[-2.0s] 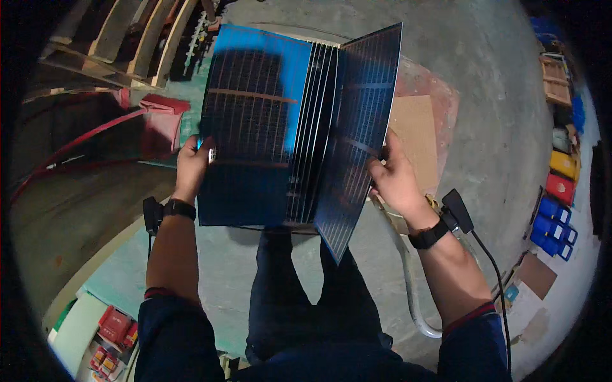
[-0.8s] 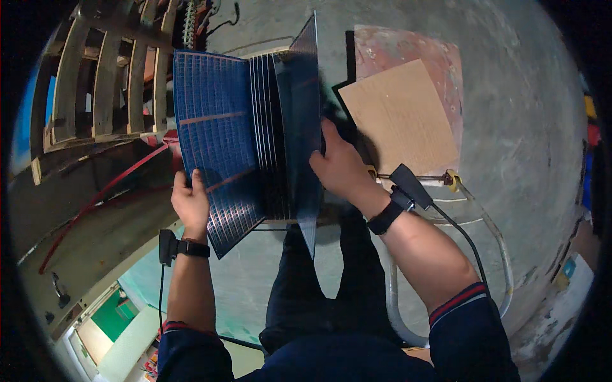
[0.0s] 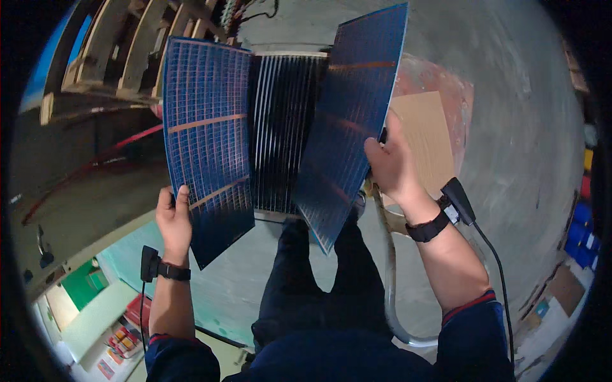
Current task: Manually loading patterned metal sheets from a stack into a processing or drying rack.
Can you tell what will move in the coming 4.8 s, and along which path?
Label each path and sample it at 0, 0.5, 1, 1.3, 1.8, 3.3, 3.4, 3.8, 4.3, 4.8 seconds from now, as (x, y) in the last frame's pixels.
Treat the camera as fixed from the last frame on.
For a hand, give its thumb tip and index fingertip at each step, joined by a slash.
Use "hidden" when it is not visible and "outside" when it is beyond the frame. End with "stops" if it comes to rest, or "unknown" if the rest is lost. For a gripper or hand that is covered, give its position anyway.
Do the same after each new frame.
blue copper-striped sheet: (210, 148) (217, 153) (211, 162) (210, 164) (212, 164) (266, 138) (266, 141) (268, 135) (264, 142) (270, 142)
blue copper-striped sheet: (350, 126) (324, 103) (328, 110) (327, 113) (327, 113) (415, 168) (417, 171) (431, 176) (428, 186) (420, 184)
left hand: (183, 187)/(185, 194) (194, 201)/(195, 204) (197, 210)/(198, 211) (196, 212)/(195, 212) (197, 214)/(195, 216) (238, 152)/(237, 158) (239, 153)/(236, 159) (240, 141)/(229, 151) (238, 146)/(229, 156) (244, 148)/(234, 158)
right hand: (370, 138)/(375, 106) (345, 108)/(346, 78) (348, 115)/(352, 82) (339, 122)/(345, 93) (331, 121)/(338, 102) (458, 194)/(459, 176) (455, 195)/(457, 179) (455, 205)/(458, 197) (457, 212)/(459, 200) (459, 207)/(460, 194)

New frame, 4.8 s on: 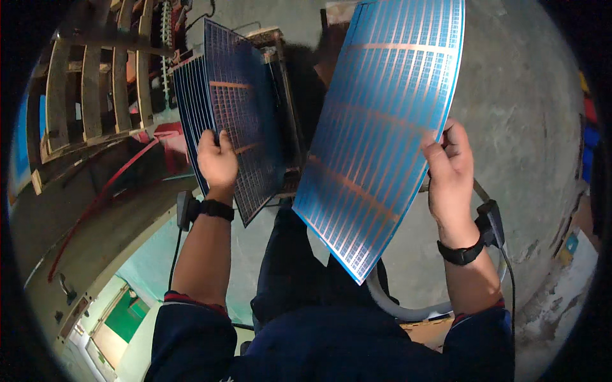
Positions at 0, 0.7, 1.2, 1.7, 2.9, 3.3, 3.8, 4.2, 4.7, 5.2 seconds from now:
blue copper-striped sheet: (244, 119) (250, 119) (248, 124) (245, 122) (261, 111) (268, 106) hidden hidden hidden hidden
blue copper-striped sheet: (379, 122) (374, 122) (364, 127) (364, 126) (360, 128) (352, 131) (324, 116) (315, 118) (314, 113) (305, 105)
left hand: (223, 132)/(217, 143) (240, 134)/(233, 141) (235, 131)/(229, 132) (232, 132)/(224, 136) (255, 123)/(245, 113) (275, 134)/(263, 112) (317, 212)/(312, 189) (310, 211)/(306, 189) stops
right hand: (425, 137)/(425, 124) (421, 139)/(421, 124) (411, 140)/(411, 124) (412, 142)/(411, 125) (399, 147)/(399, 131) (390, 145)/(388, 130) (337, 126)/(339, 108) (327, 132)/(330, 110) (316, 60)/(322, 26) (305, 50)/(296, 13)

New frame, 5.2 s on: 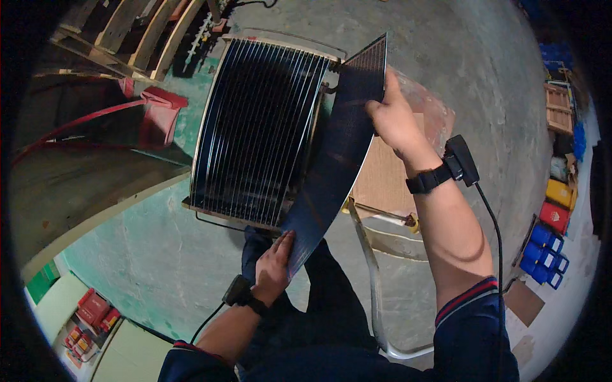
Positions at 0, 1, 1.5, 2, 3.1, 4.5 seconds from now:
blue copper-striped sheet: (342, 153) (316, 145) (319, 148) hidden hidden hidden
left hand: (285, 259)/(290, 231) (258, 266)/(250, 243) (217, 273)/(214, 257) (194, 327)/(190, 317) (121, 338)/(126, 337) unknown
right hand: (369, 103)/(377, 66) (325, 131)/(344, 111) (305, 186)/(312, 174) (261, 325)/(260, 314) (38, 208)/(39, 202) unknown

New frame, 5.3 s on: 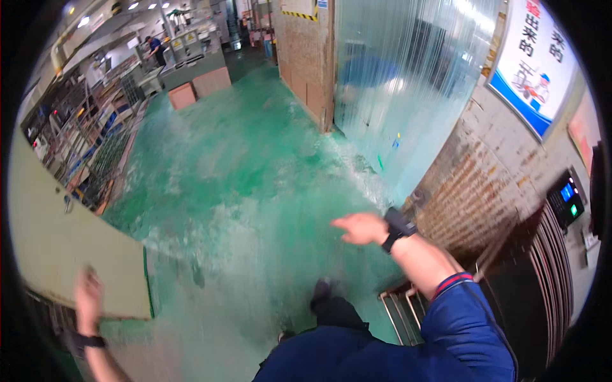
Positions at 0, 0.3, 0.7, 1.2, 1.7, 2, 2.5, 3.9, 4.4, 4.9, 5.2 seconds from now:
left hand: (88, 278)/(88, 267) (209, 28)/(207, 15) (368, 77)/(376, 75) (408, 83)/(411, 78) (382, 62)/(377, 58) (391, 59)/(385, 55) (403, 69)/(398, 70) (375, 19)/(374, 17) (365, 26)/(362, 25) stops
right hand: (346, 238)/(334, 223) (377, 123)/(376, 117) (421, 96)/(418, 90) (493, 120)/(496, 118) (474, 104)/(474, 102) (484, 130)/(485, 128) (430, 55)/(428, 53) (393, 22)/(391, 21) (401, 24)/(400, 22) (399, 34)/(401, 33) (398, 37)/(399, 37)

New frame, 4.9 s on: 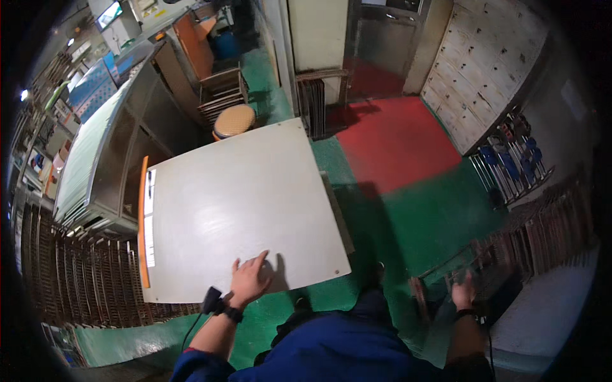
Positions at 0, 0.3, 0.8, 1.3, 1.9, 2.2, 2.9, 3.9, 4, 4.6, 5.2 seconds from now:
empty slotted metal rack: (222, 91) (222, 91) (222, 91) (222, 91) (222, 91) (222, 91) (222, 91) (212, 85) (209, 83) (177, 107) (212, 160)
left hand: (269, 279)/(265, 252) (281, 263)/(270, 240) (305, 240)/(290, 223) (304, 141)/(293, 122) (289, 134)/(273, 127) (264, 122)/(249, 121) (247, 118)/(244, 128) (232, 95)/(227, 102) (231, 96)/(226, 103) (188, 96)/(182, 105) (261, 126)/(257, 128)
right hand: (458, 282)/(470, 269) (455, 241)/(459, 230) (415, 160)/(408, 152) (437, 151)/(438, 150) (337, 62)/(335, 62) (293, 74)/(286, 75) (243, 76)/(240, 77) (217, 64)/(213, 66) (216, 61)/(212, 63) (188, 46)/(176, 51) (167, 114)/(165, 122)

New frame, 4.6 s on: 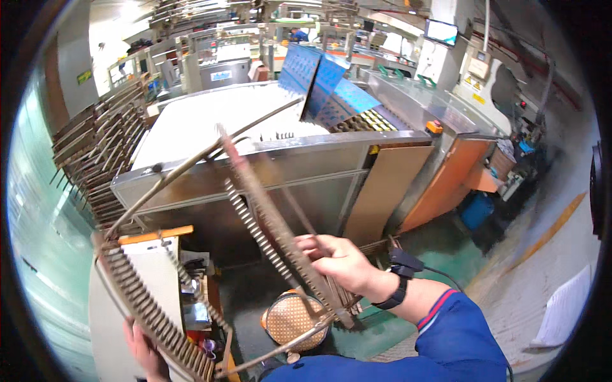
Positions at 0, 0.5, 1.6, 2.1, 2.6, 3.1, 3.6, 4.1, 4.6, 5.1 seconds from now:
empty slotted metal rack: (218, 277) (160, 331) (165, 324) (154, 321) (141, 281) (141, 281) hidden hidden hidden hidden
left hand: (141, 327)/(141, 315) outside outside outside (100, 350)/(95, 349) (136, 221)/(128, 224) (199, 140)/(195, 137) (203, 146)/(201, 144) (213, 141)/(211, 139) (214, 141)/(213, 139)
right hand: (318, 269)/(294, 245) (178, 275)/(167, 276) (140, 269)/(144, 263) (147, 233)/(147, 230) (302, 114)/(315, 104) (342, 83)/(355, 83) (318, 83)/(326, 81) stops

